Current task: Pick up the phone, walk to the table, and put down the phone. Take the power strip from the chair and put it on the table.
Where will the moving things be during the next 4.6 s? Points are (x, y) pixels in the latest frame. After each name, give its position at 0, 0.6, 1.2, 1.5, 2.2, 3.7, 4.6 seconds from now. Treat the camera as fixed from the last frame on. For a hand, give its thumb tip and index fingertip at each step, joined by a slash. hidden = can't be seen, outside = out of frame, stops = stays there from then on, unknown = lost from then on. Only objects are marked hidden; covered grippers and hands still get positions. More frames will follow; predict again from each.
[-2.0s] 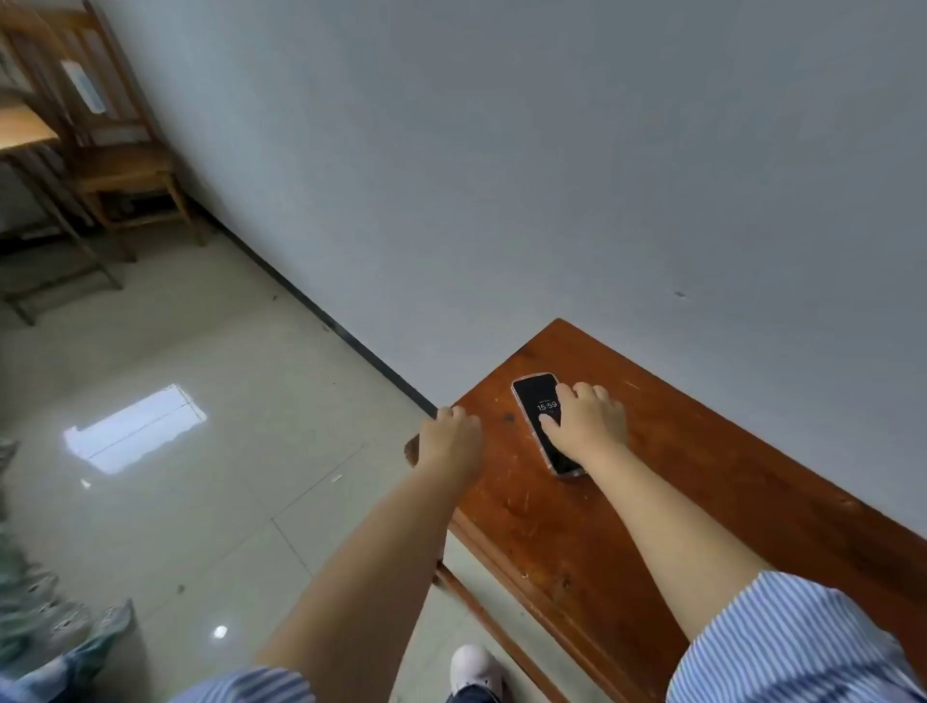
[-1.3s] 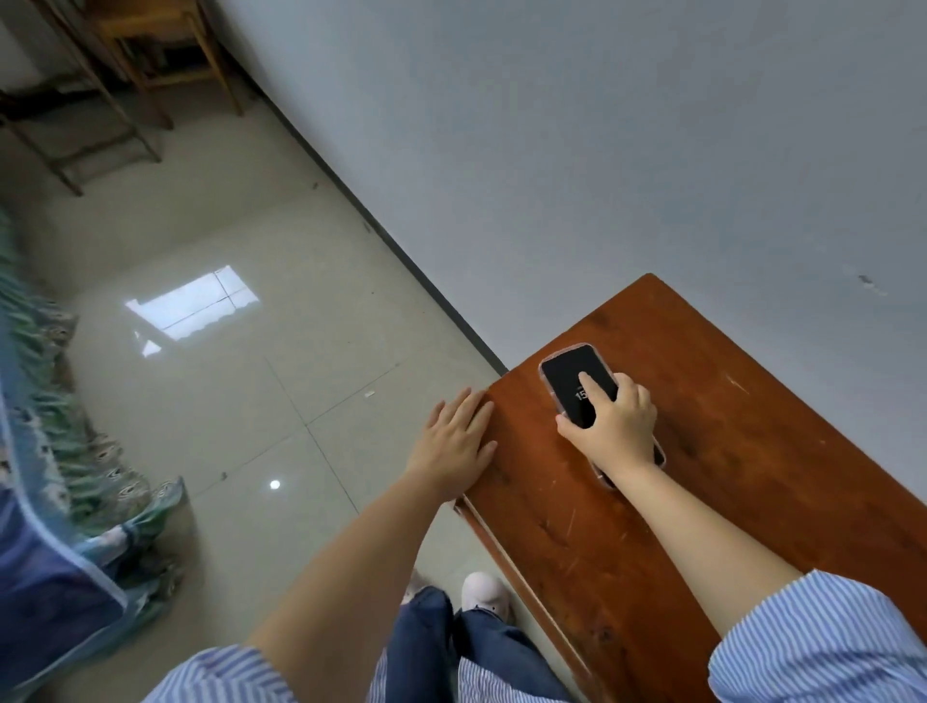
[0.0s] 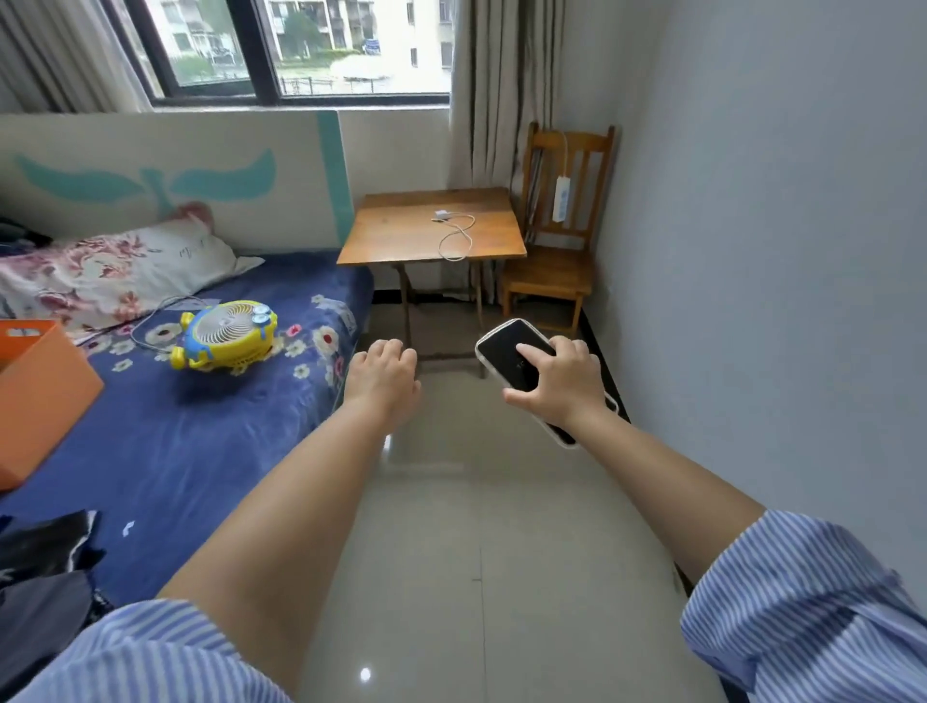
black smartphone in clear case: (539, 380) (454, 211) (427, 192) (408, 204) (379, 237) stops
left hand: (414, 377)/(405, 357) (371, 211)/(367, 204) (375, 204)/(371, 203) (361, 215)/(357, 217) (362, 256)/(353, 250) (523, 148)/(523, 143) (557, 137)/(555, 141)
right hand: (504, 392)/(521, 347) (433, 209)/(447, 193) (414, 191)/(421, 182) (394, 204)/(400, 199) (369, 239)/(372, 231) (570, 142)/(574, 139) (582, 130)/(581, 127)

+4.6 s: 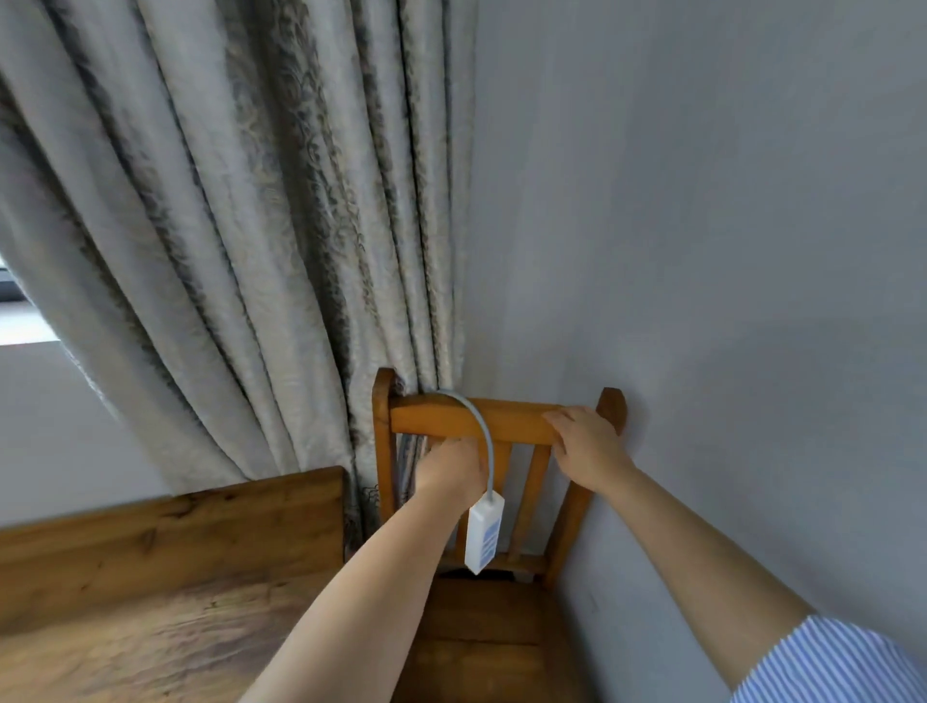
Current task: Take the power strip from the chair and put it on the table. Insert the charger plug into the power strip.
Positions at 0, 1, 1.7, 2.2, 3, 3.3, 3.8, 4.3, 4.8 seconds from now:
white power strip: (484, 532) (407, 566) (344, 561) (201, 681) outside (103, 622) (106, 632) stops
left hand: (473, 453)/(467, 449) (406, 405)/(400, 415) (341, 402)/(337, 414) (205, 554)/(197, 573) (133, 633)/(142, 629) (169, 576)/(195, 553) (180, 618)/(192, 603) outside outside
right hand: (555, 436)/(544, 411) (481, 411)/(469, 401) (480, 412)/(473, 404) (304, 537)/(279, 513) (234, 555)/(234, 576) (270, 557)/(285, 570) (273, 582)/(288, 586) (275, 608)/(275, 587) outside

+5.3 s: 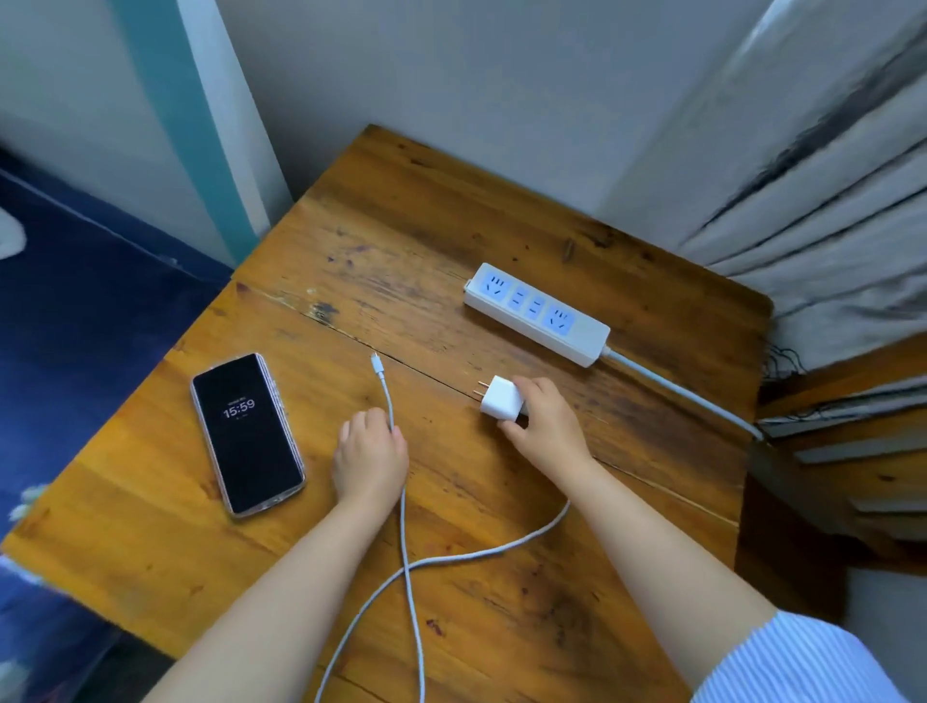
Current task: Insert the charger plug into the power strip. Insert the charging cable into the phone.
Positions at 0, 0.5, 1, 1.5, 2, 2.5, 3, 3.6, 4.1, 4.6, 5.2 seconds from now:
black smartphone in clear case: (248, 433) (248, 433) (248, 433) (248, 433) (248, 433) (248, 433) (248, 433) (253, 436) (249, 432) (261, 434) (268, 442)
white charger plug: (503, 399) (577, 311) (551, 298) (536, 300) hidden hidden hidden (534, 300) stops
white charging cable: (408, 565) (476, 474) (477, 471) (475, 473) (477, 469) (474, 470) (477, 470) (464, 491) (444, 526) (428, 528) (416, 545)
left hand: (389, 422)/(385, 426) (435, 374)/(426, 366) (442, 374)/(423, 360) (439, 374)/(422, 362) (440, 375)/(424, 364) (434, 368)/(425, 365) (413, 390)/(418, 381) (234, 433)/(285, 373) (230, 481)/(312, 434) (286, 482)/(306, 391) (277, 499)/(295, 406)
right hand: (497, 421)/(510, 376) (577, 324)/(583, 292) (549, 301)/(548, 280) (535, 297)/(534, 286) (532, 293)/(543, 296) (528, 302)/(540, 294) (517, 303)/(526, 294) (413, 370)/(418, 354) (402, 417)/(391, 392) (373, 431)/(368, 424) (350, 440)/(351, 444)

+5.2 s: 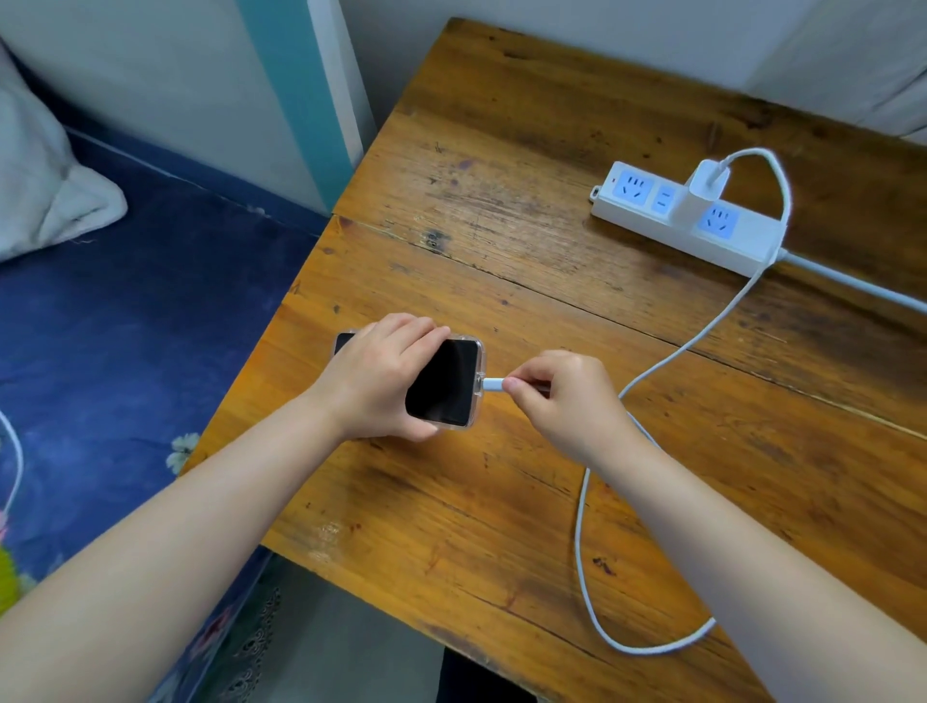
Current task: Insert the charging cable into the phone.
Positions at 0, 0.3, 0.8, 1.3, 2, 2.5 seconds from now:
black smartphone in clear case: (410, 378) (413, 384) (409, 391) (403, 347) (402, 321) (403, 320)
white charging cable: (585, 481) (583, 494) (583, 507) (584, 493) (585, 485) (584, 478)
left hand: (424, 438)/(429, 340) (425, 443)/(429, 347) (414, 462)/(426, 368) (436, 393)/(462, 304) (440, 381)/(466, 288) (515, 444)/(506, 388)
right hand: (504, 370)/(501, 376) (503, 374)/(500, 380) (499, 399)/(498, 406) (523, 385)/(511, 376) (530, 368)/(529, 365) (575, 395)/(563, 381)

